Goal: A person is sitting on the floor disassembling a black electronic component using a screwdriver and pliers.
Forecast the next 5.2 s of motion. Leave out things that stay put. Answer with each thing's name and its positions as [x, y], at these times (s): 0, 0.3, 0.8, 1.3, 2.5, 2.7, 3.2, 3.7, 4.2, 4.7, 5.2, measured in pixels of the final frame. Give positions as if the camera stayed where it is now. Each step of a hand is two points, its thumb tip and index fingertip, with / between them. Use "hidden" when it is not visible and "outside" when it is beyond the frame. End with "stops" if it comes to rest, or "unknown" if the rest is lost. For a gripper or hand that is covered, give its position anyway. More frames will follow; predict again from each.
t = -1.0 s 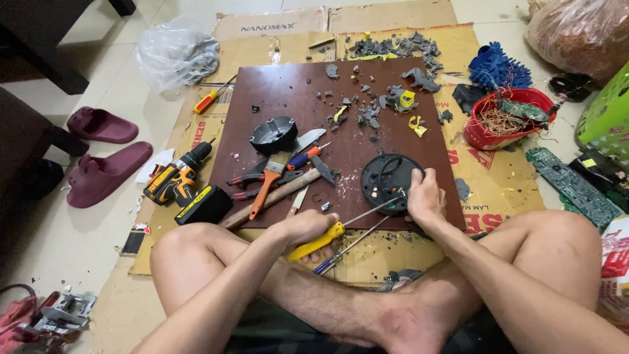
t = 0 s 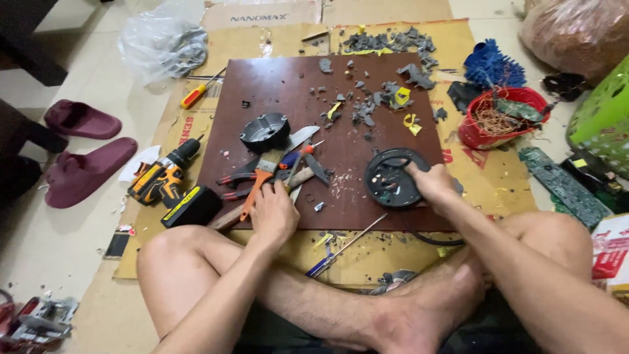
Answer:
large yellow-handled screwdriver: [292, 174] [279, 208] stops
blue-handled screwdriver: [342, 249] [350, 243] [347, 230] [356, 221] [373, 225] [374, 211] [369, 213] [367, 224] [356, 217] [381, 240] [373, 235]
left hand: [290, 201]/[279, 186] [330, 261]/[334, 248] [335, 244]/[336, 249] [351, 232]/[351, 236] [371, 247]/[370, 242] [369, 233]/[367, 235] [354, 233]/[352, 234] [363, 242]/[367, 234] [350, 236]/[358, 227] [368, 258]/[386, 241] [359, 255]/[369, 234]
right hand: [404, 163]/[424, 176] [403, 161]/[418, 162] [400, 164]/[416, 165] [400, 164]/[417, 165] [404, 165]/[421, 167] [402, 166]/[420, 168] [402, 164]/[417, 165] [400, 164]/[419, 167] [404, 165]/[421, 167] [436, 182]/[407, 204] [451, 175]/[441, 171]

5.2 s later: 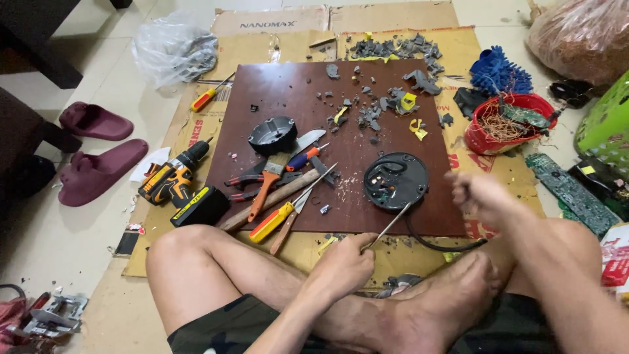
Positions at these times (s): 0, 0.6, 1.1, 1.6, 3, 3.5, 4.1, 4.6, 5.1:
blue-handled screwdriver: [379, 236] [362, 236] [353, 223] [355, 209] [362, 210] [358, 222] [350, 233] stops
left hand: [365, 255]/[376, 236] [360, 251]/[355, 235] [348, 248]/[353, 236] [343, 214]/[337, 217] [352, 227]/[355, 224] [348, 234]/[354, 227] [348, 245]/[346, 244] [344, 247]/[344, 246] [339, 246]/[335, 249]
right hand: [457, 180]/[447, 176] [410, 164]/[425, 170] [401, 167]/[406, 163] [386, 167]/[391, 161] [394, 163]/[402, 160] [405, 189]/[414, 191] [388, 209]/[387, 202] [394, 209]/[380, 190] [395, 193]/[392, 199]

